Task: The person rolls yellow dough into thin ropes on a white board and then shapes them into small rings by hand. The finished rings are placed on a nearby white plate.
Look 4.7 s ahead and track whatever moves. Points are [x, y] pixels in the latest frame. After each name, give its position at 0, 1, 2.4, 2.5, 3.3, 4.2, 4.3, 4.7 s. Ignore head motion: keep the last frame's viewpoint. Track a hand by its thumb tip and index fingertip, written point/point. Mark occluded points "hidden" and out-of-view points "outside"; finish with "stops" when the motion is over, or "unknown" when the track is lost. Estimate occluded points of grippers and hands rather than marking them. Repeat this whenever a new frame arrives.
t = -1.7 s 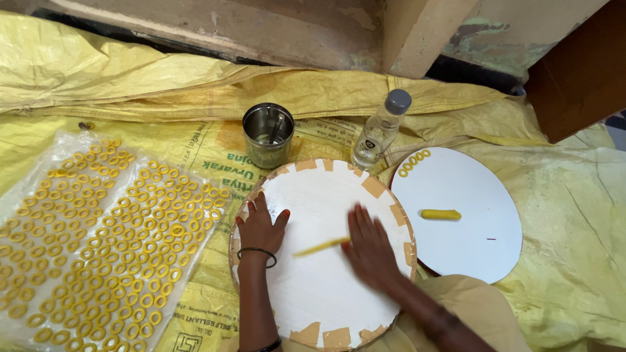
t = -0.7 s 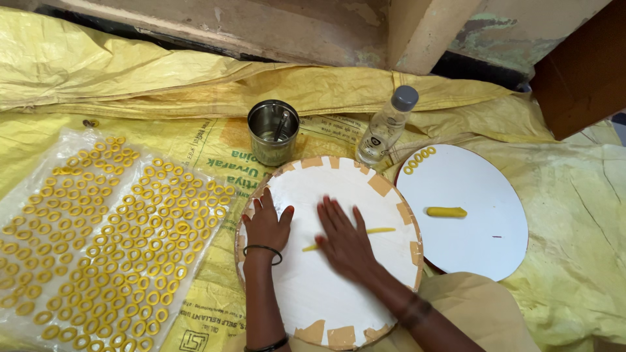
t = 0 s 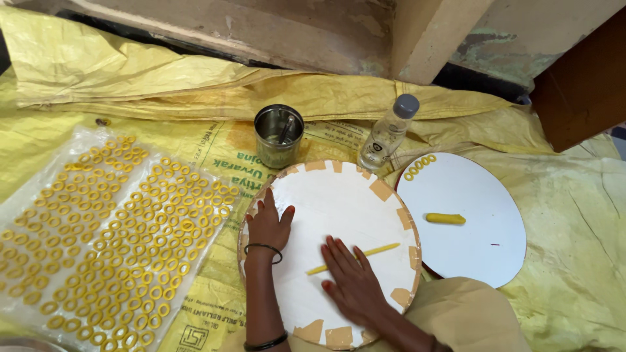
thin yellow dough rope: [353, 257] [353, 257] [340, 223] [339, 218] [342, 244] [352, 264] [352, 261] [329, 219]
left hand: [292, 209]/[266, 189] [284, 209]/[266, 193] [276, 194]/[259, 187] [277, 193]/[260, 187] [275, 196]/[254, 191] stops
right hand: [323, 282]/[325, 246] [313, 289]/[314, 251] [283, 211]/[290, 182] [283, 195]/[291, 167] [285, 264]/[286, 230] [327, 290]/[328, 252] [328, 289]/[327, 251] [288, 194]/[297, 165]

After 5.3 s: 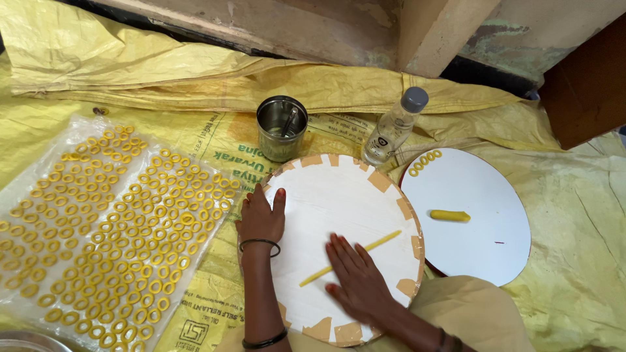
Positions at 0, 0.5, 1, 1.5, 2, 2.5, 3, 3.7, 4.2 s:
thin yellow dough rope: [350, 258] [331, 219] [350, 260] [336, 215] [352, 261] [340, 211] [350, 255] [339, 207] [351, 243]
right hand: [326, 284]/[331, 243] [310, 186]/[320, 159] [348, 273]/[350, 235] [318, 178]/[323, 152] [367, 269]/[368, 233] [330, 179]/[331, 153] [370, 250]/[370, 216] [340, 172]/[346, 147] [343, 235]/[342, 203]

